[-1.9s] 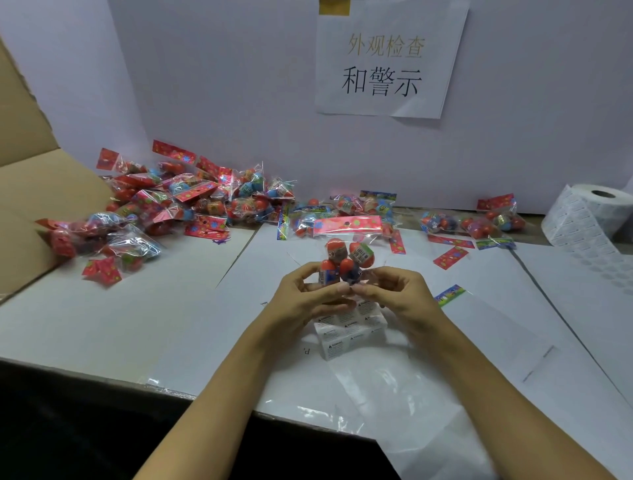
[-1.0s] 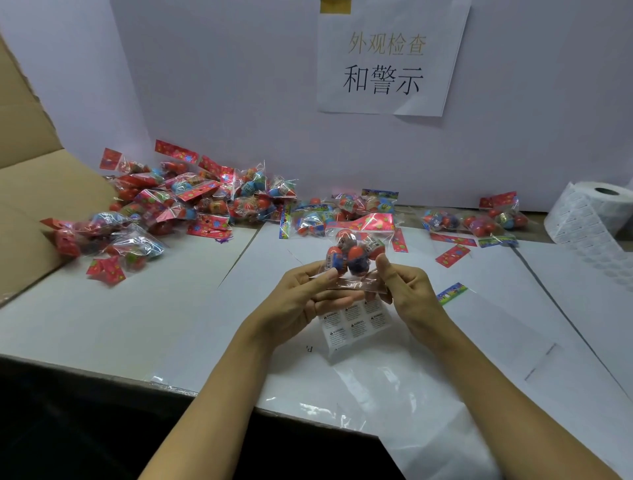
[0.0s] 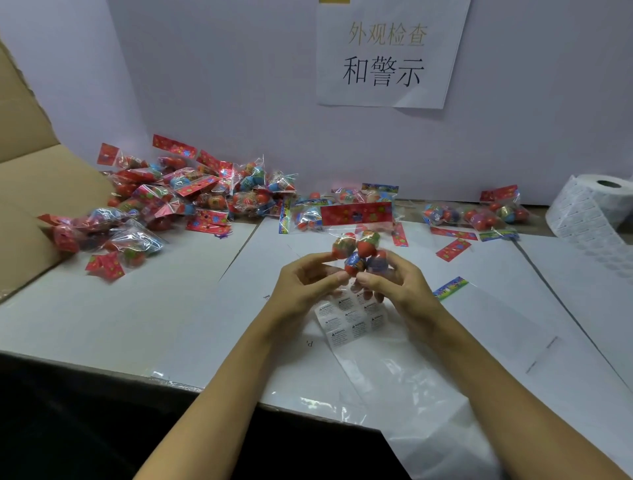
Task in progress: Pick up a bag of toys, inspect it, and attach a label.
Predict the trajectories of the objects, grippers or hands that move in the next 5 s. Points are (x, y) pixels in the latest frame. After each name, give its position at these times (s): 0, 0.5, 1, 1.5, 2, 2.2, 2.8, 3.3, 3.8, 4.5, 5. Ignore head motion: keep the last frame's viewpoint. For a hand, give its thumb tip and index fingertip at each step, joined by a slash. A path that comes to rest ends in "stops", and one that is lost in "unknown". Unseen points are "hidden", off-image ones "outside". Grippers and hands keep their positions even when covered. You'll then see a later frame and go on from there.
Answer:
clear bag of toy eggs with red header: (360, 246) (351, 242) (361, 287) (363, 278) (335, 292) (304, 270) (269, 265) stops
strip of label backing paper with stickers: (394, 384) (394, 384) (394, 384) (394, 384) (394, 384) (394, 384) (414, 353) (401, 365) stops
small white warning label: hidden hidden hidden hidden hidden hidden hidden hidden hidden (352, 294) (373, 274)
left hand: (347, 274)/(342, 253) (337, 271)/(335, 250) (351, 279)/(352, 284) (356, 290)/(347, 254) (356, 302)/(340, 285) (324, 269)/(307, 260) (357, 304)/(358, 306) (346, 284)/(355, 288) (352, 293)/(363, 296) (354, 296)/(366, 298) (353, 300)/(338, 313)
right hand: (354, 276)/(354, 257) (372, 256)/(361, 257) (358, 268)/(352, 272) (370, 259)/(365, 263) (371, 274)/(372, 260) (362, 296)/(365, 262) (398, 253)/(420, 223) (359, 280)/(357, 270) (356, 291)/(354, 288) (355, 294)/(353, 291) (379, 269)/(377, 270)

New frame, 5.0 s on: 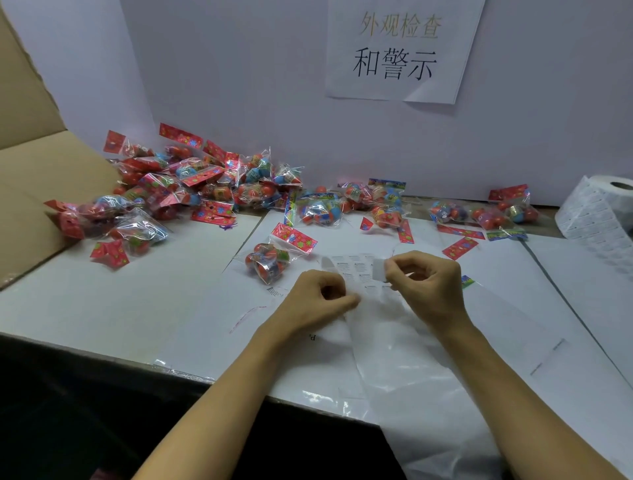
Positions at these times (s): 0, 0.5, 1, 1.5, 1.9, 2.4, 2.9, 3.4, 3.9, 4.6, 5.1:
clear bag of toy eggs with red header: (274, 257) (274, 257) (274, 257) (274, 257) (274, 257) (274, 257) (285, 255) (365, 259) (355, 282) (340, 247) (344, 252)
small white warning label: (379, 269) (362, 280) (361, 282) (354, 276) (351, 268) (351, 266) (415, 208) (437, 218) (436, 214) (393, 242) (365, 275)
left hand: (357, 295)/(341, 307) (352, 279)/(353, 284) (351, 282)/(353, 287) (349, 259)/(356, 279) (345, 256)/(349, 276) (328, 247)/(352, 263) (280, 265)/(281, 248) (340, 254)/(317, 234) (345, 263)/(351, 270) (353, 273)/(351, 239) (361, 285)/(358, 241)
right hand: (384, 264)/(382, 266) (372, 271)/(365, 276) (379, 257)/(373, 263) (360, 279)/(361, 272) (351, 286)/(354, 269) (356, 273)/(354, 272) (370, 258)/(401, 216) (364, 266)/(418, 216) (359, 266)/(418, 215) (400, 250)/(392, 255) (367, 278)/(373, 282)

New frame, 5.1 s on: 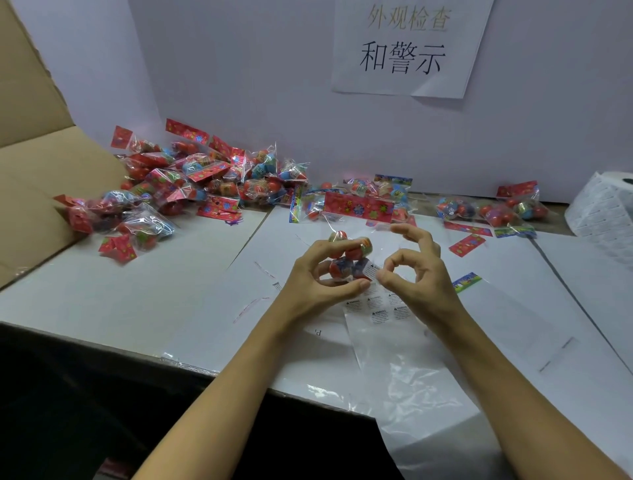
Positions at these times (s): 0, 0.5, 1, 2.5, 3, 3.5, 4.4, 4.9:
clear bag of toy eggs with red header: (351, 247) (356, 249) (356, 247) (395, 249) (577, 385) hidden hidden hidden
clear bag of toy eggs with red header: (140, 230) (140, 230) (140, 230) (140, 230) (140, 230) (140, 230) (140, 230) (153, 231)
small white warning label: (372, 271) (367, 276) (367, 273) (412, 253) hidden hidden hidden hidden
left hand: (367, 281)/(365, 236) (367, 281)/(368, 244) (361, 275)/(362, 243) (358, 263)/(358, 258) unknown
right hand: (374, 274)/(380, 278) (367, 280)/(375, 281) (367, 273)/(377, 278) (418, 253)/(419, 255) (626, 375)/(597, 354) outside (335, 291)/(333, 285) (337, 289)/(334, 286)

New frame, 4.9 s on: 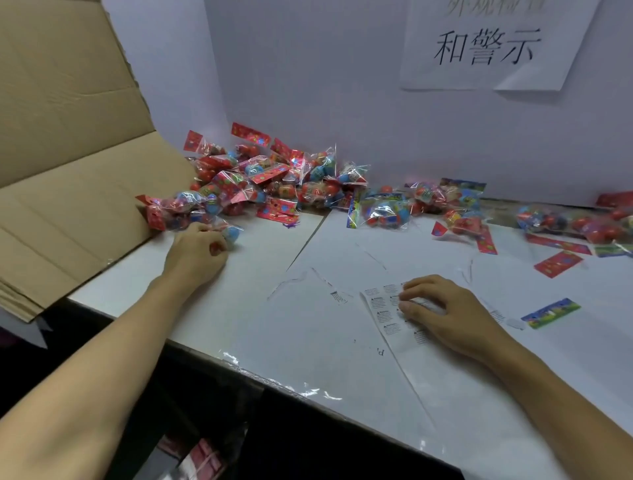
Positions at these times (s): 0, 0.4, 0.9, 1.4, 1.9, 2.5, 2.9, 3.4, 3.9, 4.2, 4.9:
clear bag of toy eggs with red header: (218, 233) (347, 201) (432, 287) (443, 295) (447, 290) (455, 256) (454, 255) (463, 254) (447, 274) (448, 283) (461, 246)
left hand: (224, 254)/(226, 244) (363, 233)/(328, 194) (416, 257)/(417, 249) (422, 274)/(426, 276) (417, 261)/(423, 274) (417, 267)/(416, 255) (425, 272)/(415, 253) (431, 286)/(433, 274) (407, 257)/(406, 253) (412, 260)/(412, 260) (428, 272)/(432, 277)
right hand: (399, 305)/(396, 301) (401, 305)/(394, 298) (439, 270)/(429, 262) (442, 270)/(428, 279) (445, 266)/(432, 270) (462, 264)/(457, 249) (458, 262)/(472, 246) (439, 274)/(449, 252) (453, 259)/(434, 262) (453, 258)/(431, 271) (474, 254)/(438, 261)

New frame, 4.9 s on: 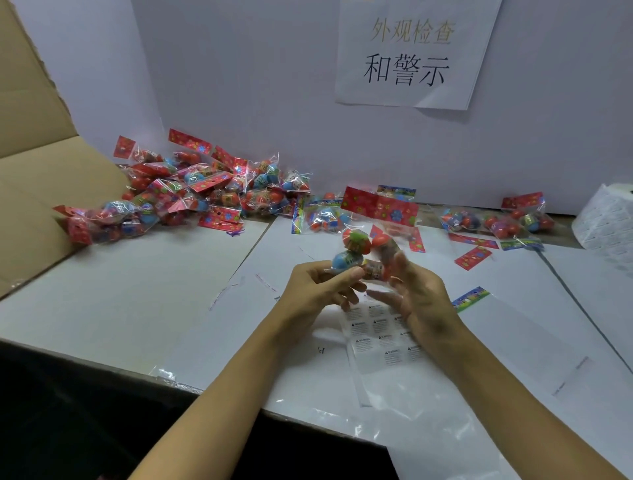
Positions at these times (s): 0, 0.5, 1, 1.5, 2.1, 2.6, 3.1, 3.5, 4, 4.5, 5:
clear bag of toy eggs with red header: (368, 243) (368, 240) (368, 240) (363, 237) (367, 258) (359, 262) (362, 254) (366, 246) (350, 266) (359, 277) (305, 262)
left hand: (361, 271)/(366, 275) (354, 264)/(369, 275) (345, 263)/(360, 270) (349, 264)/(349, 271) (356, 269)/(348, 257) (355, 290)/(353, 262) (349, 258)/(354, 266) (355, 267)/(368, 279) (345, 260)/(343, 263) (355, 265)/(344, 243) (334, 274)/(310, 249)
right hand: (396, 252)/(370, 260) (368, 265)/(362, 285) (381, 264)/(366, 290) (382, 259)/(399, 276) (382, 272)/(377, 262) (388, 284)/(379, 282) (382, 254)/(367, 280) (368, 265)/(367, 291) (372, 275)/(367, 303) (378, 263)/(368, 262) (361, 310)/(378, 256)

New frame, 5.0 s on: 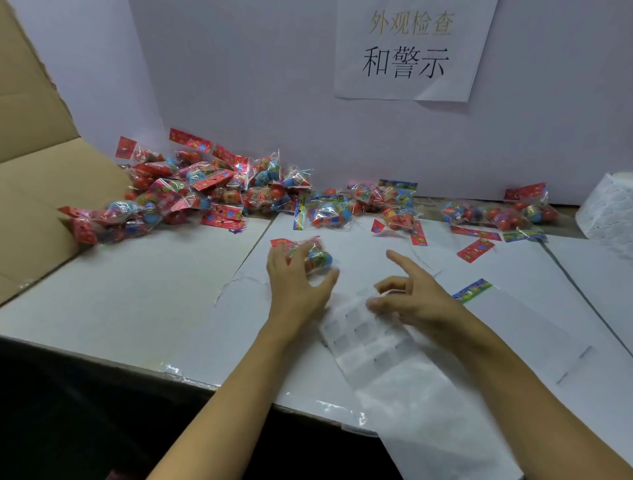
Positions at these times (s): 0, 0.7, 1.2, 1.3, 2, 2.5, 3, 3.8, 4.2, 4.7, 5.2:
clear bag of toy eggs with red header: (307, 257) (301, 256) (301, 256) (301, 256) (301, 256) (301, 256) (301, 256) (365, 245) (367, 276) (373, 278) (362, 258)
strip of label backing paper with stickers: (415, 388) (402, 361) (404, 372) stops
small white warning label: hidden hidden hidden (370, 290) (395, 255) (368, 269) (372, 269) (422, 231) (419, 225) (436, 233) (431, 229)
left hand: (336, 269)/(312, 245) (356, 281)/(363, 275) (359, 296)/(368, 293) (360, 298)/(369, 294) (374, 278)/(371, 266) (361, 262)/(374, 278) (353, 251)/(371, 266) (351, 272)/(356, 255) (358, 261)/(357, 265) (377, 276)/(371, 257) (367, 273)/(358, 225)
right hand: (364, 303)/(380, 250) (382, 277)/(373, 268) (369, 295)/(374, 294) (372, 293)/(376, 296) (404, 256)/(409, 258) (369, 279)/(376, 269) (378, 269)/(378, 269) (392, 250)/(421, 236) (379, 271)/(415, 231) (387, 259)/(433, 238) (424, 239)/(435, 235)

